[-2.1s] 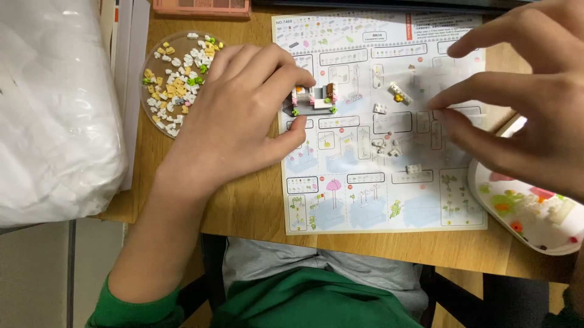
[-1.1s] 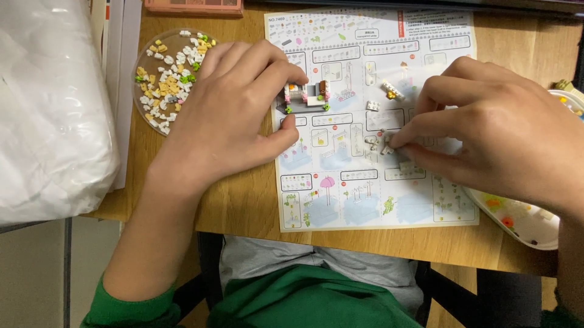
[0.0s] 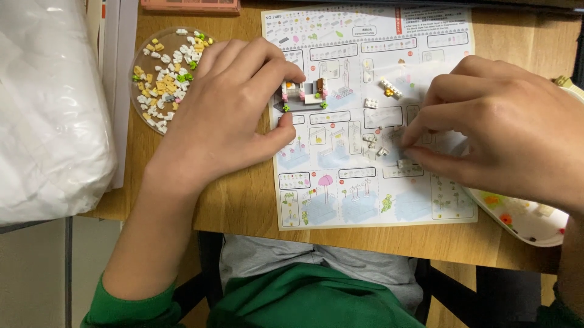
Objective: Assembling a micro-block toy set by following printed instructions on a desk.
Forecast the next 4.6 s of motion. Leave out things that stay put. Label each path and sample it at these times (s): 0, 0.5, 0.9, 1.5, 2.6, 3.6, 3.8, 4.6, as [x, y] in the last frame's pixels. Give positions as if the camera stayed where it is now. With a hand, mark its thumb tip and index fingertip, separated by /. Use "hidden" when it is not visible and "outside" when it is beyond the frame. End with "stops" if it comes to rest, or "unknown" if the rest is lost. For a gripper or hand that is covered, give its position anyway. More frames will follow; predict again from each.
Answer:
micro-block model on gray base: [303, 95] [303, 95] [303, 95] [303, 95] [303, 95] [303, 95] [305, 97] [298, 118]
white micro-block plate: [404, 163] [404, 163] [404, 167] [409, 156] [407, 155] [413, 155] [413, 155] [406, 137]
left hand: [288, 113]/[296, 82] [284, 115]/[296, 82] [286, 115]/[296, 83] [286, 116]/[296, 86] [287, 114]/[281, 86] [296, 109]/[283, 86] [296, 109]/[283, 86] [287, 139]/[271, 110]
right hand: [410, 154]/[408, 146] [430, 137]/[428, 131] [413, 175]/[415, 163] [417, 162]/[420, 153] [421, 172]/[418, 140] [419, 158]/[423, 149] [418, 160]/[423, 149] [411, 147]/[416, 132]

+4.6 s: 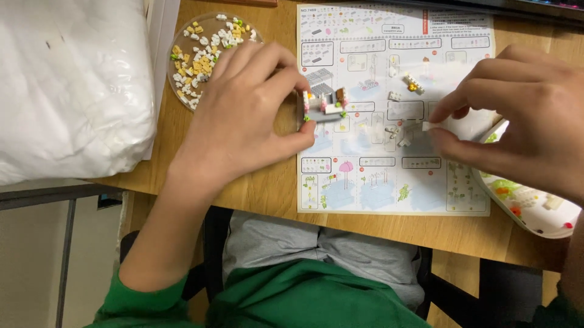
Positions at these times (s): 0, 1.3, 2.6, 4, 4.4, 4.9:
micro-block model on gray base: [324, 104] [328, 172] [332, 162] [328, 179] [330, 176] [326, 172]
white micro-block plate: [427, 126] [338, 172] [342, 162] [324, 172] [326, 171] [325, 167]
left hand: [314, 121]/[302, 92] [317, 176]/[310, 177] [325, 161]/[322, 166] [322, 180]/[330, 160] stops
right hand: [432, 135]/[437, 122] [340, 178]/[344, 172] [348, 170]/[350, 160] [335, 165]/[337, 173] [338, 166]/[338, 174] [338, 163]/[335, 167]

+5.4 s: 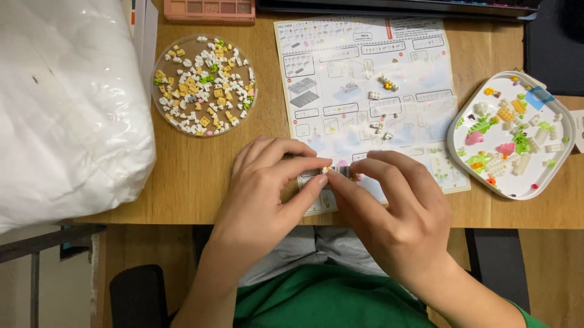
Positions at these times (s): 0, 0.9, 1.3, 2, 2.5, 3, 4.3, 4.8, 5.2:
micro-block model on gray base: [330, 173] [338, 169] [343, 159] [343, 172] [343, 172] [343, 172] [343, 172] [340, 161] [337, 160]
white micro-block plate: [326, 169] [325, 166] [332, 155] hidden hidden [340, 154] [340, 154] hidden hidden
small white micro-block piece: [388, 136] [389, 130] [384, 144] [352, 154] [349, 160] [352, 189] [348, 189] [341, 156] [340, 153]
left hand: [324, 179]/[330, 165] [325, 169]/[325, 161] [332, 165]/[334, 150] [346, 157]/[345, 146] [345, 159]/[347, 149] [348, 187]/[351, 180] [345, 187]/[344, 180] [331, 161]/[332, 151] [331, 158]/[331, 148]
right hand: [338, 179]/[333, 172] [400, 136]/[398, 123] [385, 147]/[393, 143] [357, 160]/[365, 148] [360, 163]/[374, 149] [354, 187]/[361, 181] [350, 190]/[356, 178] [352, 157]/[352, 149] [349, 154]/[350, 146]

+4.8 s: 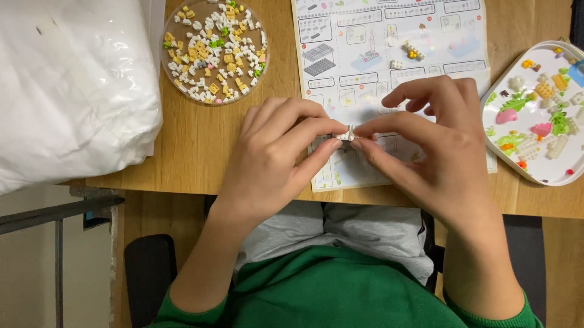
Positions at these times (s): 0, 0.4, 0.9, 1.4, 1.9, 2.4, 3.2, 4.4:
micro-block model on gray base: [345, 141] [342, 140] [342, 139] [342, 140] [352, 135] [362, 132] [335, 120] [341, 119]
white micro-block plate: hidden hidden hidden hidden hidden [347, 131] [321, 121] [325, 120]
small white micro-block piece: [348, 136] [346, 133] [346, 132] [345, 133] [349, 131] [354, 129] [327, 121] [332, 120]
left hand: [336, 141]/[338, 130] [337, 138]/[336, 127] [338, 136]/[339, 127] [338, 137]/[340, 128] [337, 137]/[337, 128] [354, 129]/[349, 124] [333, 126]/[324, 117] [334, 128]/[330, 114]
right hand: [359, 138]/[360, 129] [357, 134]/[358, 126] [352, 126]/[354, 121] [352, 125]/[352, 124] [425, 116]/[429, 94] [424, 109]/[425, 98] [418, 112]/[418, 98] [428, 101]/[423, 89]

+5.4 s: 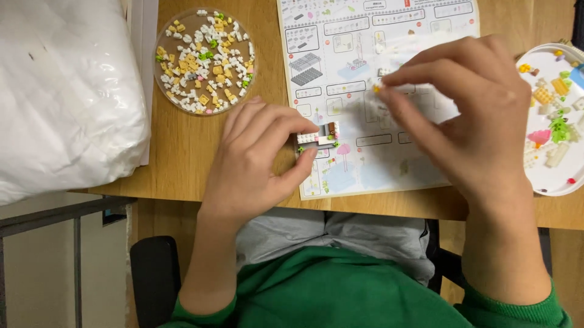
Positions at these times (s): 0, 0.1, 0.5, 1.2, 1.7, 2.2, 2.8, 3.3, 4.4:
long white block strip with yellow studs: [375, 86] [337, 128] [325, 139] [325, 142] [326, 145] [326, 144] [328, 139] [333, 137] [317, 130]
left hand: [314, 148]/[312, 133] [314, 147]/[311, 131] [312, 143]/[311, 133] [317, 144]/[316, 133] [319, 147]/[314, 136] [318, 147]/[314, 138] [321, 140]/[312, 142] [315, 149]/[313, 126] [298, 127]/[310, 110]
right hand: [383, 82]/[390, 83] [349, 125]/[347, 116] [336, 126]/[335, 122] [344, 125]/[336, 137] [349, 151]/[341, 140] [357, 150]/[339, 141] [352, 147]/[341, 133] [359, 158]/[350, 127] [400, 82]/[392, 59]

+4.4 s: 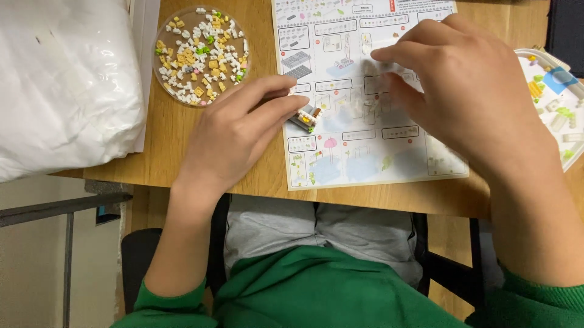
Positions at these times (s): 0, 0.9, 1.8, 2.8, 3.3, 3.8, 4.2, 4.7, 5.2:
micro-block model on gray base: [306, 117] [311, 113] [308, 116] [307, 126] [310, 129] stops
long white block strip with yellow studs: [306, 118] [309, 120] [308, 122] [316, 128] [319, 130] stops
short white micro-block brick: hidden [372, 72] [350, 85] [364, 80] [331, 117] [330, 117] hidden hidden hidden
left hand: [288, 115]/[299, 99] [313, 132]/[315, 91] [312, 135]/[312, 92] [318, 134]/[309, 117] [323, 137]/[310, 123] [323, 135]/[311, 123] [323, 138]/[312, 122] stops
right hand: [384, 77]/[377, 55] [380, 77]/[372, 64] [349, 94]/[355, 80] [360, 84]/[368, 73] [338, 116]/[332, 115] [335, 119]/[330, 115] [335, 114]/[337, 118] [338, 111]/[339, 109] [337, 117]/[339, 112]

